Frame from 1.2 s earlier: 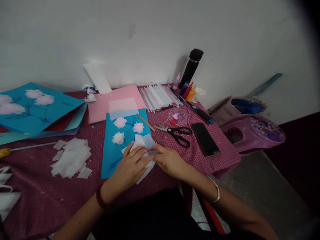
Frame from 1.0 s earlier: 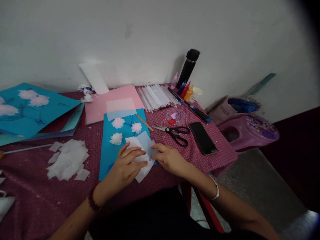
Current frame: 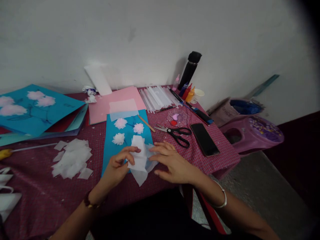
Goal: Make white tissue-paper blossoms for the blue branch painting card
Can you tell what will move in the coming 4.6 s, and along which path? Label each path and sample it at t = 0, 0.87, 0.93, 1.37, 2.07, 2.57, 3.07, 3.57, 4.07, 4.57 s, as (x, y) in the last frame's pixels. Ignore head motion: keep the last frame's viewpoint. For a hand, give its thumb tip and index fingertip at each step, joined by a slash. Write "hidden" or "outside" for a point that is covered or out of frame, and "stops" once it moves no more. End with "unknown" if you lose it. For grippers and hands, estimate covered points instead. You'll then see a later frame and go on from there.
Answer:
white tissue-paper sheet: (141, 159) (119, 160) (120, 160) (124, 159) (122, 162) (119, 169) (123, 168) (129, 166) (130, 162) (121, 166)
left hand: (135, 160)/(132, 167) (106, 165)/(108, 177) (114, 168)/(117, 178) (125, 172)/(130, 181) (111, 156)/(119, 162) (117, 161)/(116, 156) (120, 164)/(119, 154) (126, 164)/(126, 155) (129, 165)/(128, 169) (108, 165)/(107, 160)
right hand: (156, 172)/(148, 162) (132, 145)/(124, 147) (126, 150)/(123, 149) (124, 151)/(121, 151) (124, 158)/(123, 154) (127, 155)/(133, 154) (130, 153)/(131, 154) (131, 152)/(127, 145) (130, 150)/(129, 146) (132, 149)/(130, 146)

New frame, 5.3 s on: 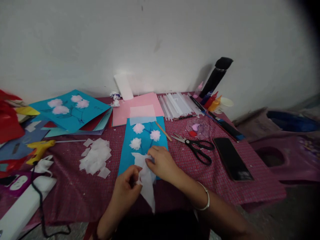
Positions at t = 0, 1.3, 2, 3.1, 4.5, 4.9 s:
white tissue-paper sheet: (146, 176) (141, 168) (141, 169) (147, 173) (150, 169) (150, 170)
left hand: (140, 180)/(135, 182) (137, 166)/(138, 162) (137, 170)/(137, 169) (139, 159)/(138, 172) (140, 153)/(134, 148) (150, 164)/(148, 159)
right hand: (148, 159)/(148, 159) (145, 164)/(144, 164) (145, 161)/(144, 151) (154, 155)/(153, 157) (156, 151)/(156, 153) (154, 156)/(154, 156)

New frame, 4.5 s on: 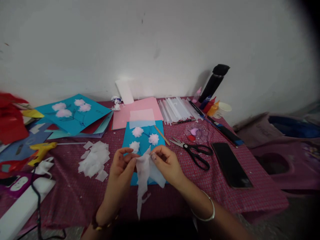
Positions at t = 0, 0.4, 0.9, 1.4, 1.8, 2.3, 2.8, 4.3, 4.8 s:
white tissue-paper sheet: (146, 173) (145, 174) (146, 172) (144, 172) (141, 174) (148, 170) (148, 171) (146, 163) (145, 159)
left hand: (136, 157)/(131, 152) (146, 168)/(144, 163) (143, 163)/(142, 166) (142, 159)/(138, 159) (140, 157)/(135, 162) (143, 162)/(144, 168) (143, 161)/(140, 150) (151, 158)/(145, 170) (151, 159)/(150, 163)
right hand: (152, 155)/(152, 157) (150, 160)/(150, 160) (152, 159)/(149, 151) (154, 157)/(151, 148) (154, 158)/(149, 158) (152, 152)/(154, 158) (150, 157)/(154, 158) (152, 158)/(155, 160) (155, 157)/(154, 155)

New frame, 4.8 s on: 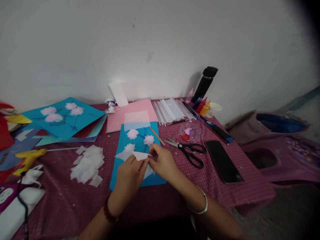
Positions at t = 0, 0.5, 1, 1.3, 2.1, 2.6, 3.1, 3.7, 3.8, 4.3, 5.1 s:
white tissue-paper sheet: (140, 161) (140, 146) (142, 146) (146, 149) (149, 154) (148, 155) (147, 160) (148, 161) (149, 161) (150, 158) (150, 158)
left hand: (146, 160)/(145, 164) (149, 153)/(147, 160) (144, 152)/(144, 155) (144, 151)/(143, 156) (149, 145)/(148, 147) (152, 142)/(146, 146) (149, 146)/(144, 149) (149, 150)/(144, 150) (150, 150)/(144, 150) (146, 144)/(150, 146) (150, 145)/(151, 144)
right hand: (150, 158)/(150, 156) (149, 154)/(149, 151) (152, 156)/(148, 150) (152, 152)/(150, 147) (155, 147)/(153, 146) (155, 144)/(156, 144) (154, 148)/(153, 143) (155, 148)/(154, 147) (157, 148)/(157, 147) (157, 146)/(156, 142) (157, 147)/(157, 147)

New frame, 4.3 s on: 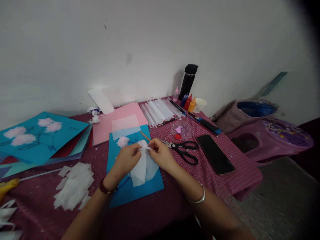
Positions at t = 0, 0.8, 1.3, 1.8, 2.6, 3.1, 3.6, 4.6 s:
left hand: (138, 152)/(142, 152) (141, 153)/(143, 151) (142, 155)/(144, 150) (140, 156)/(143, 147) (140, 155)/(144, 150) (144, 152)/(143, 154) (144, 153)/(144, 148) (145, 150)/(146, 158)

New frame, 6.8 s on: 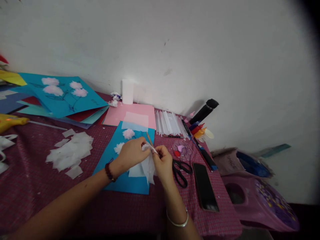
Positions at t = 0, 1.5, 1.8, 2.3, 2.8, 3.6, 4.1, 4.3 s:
white tissue-paper sheet: (146, 163) (149, 162) (153, 166) (153, 164) (152, 165) (151, 165) stops
left hand: (147, 147)/(146, 147) (140, 155)/(144, 151) (148, 166)/(153, 155) (146, 157)/(149, 159) (148, 162)/(149, 159) (141, 164)/(144, 169) stops
right hand: (154, 153)/(154, 154) (156, 149)/(158, 151) (155, 150)/(156, 151) (159, 148)/(159, 149) (157, 149)/(157, 149) stops

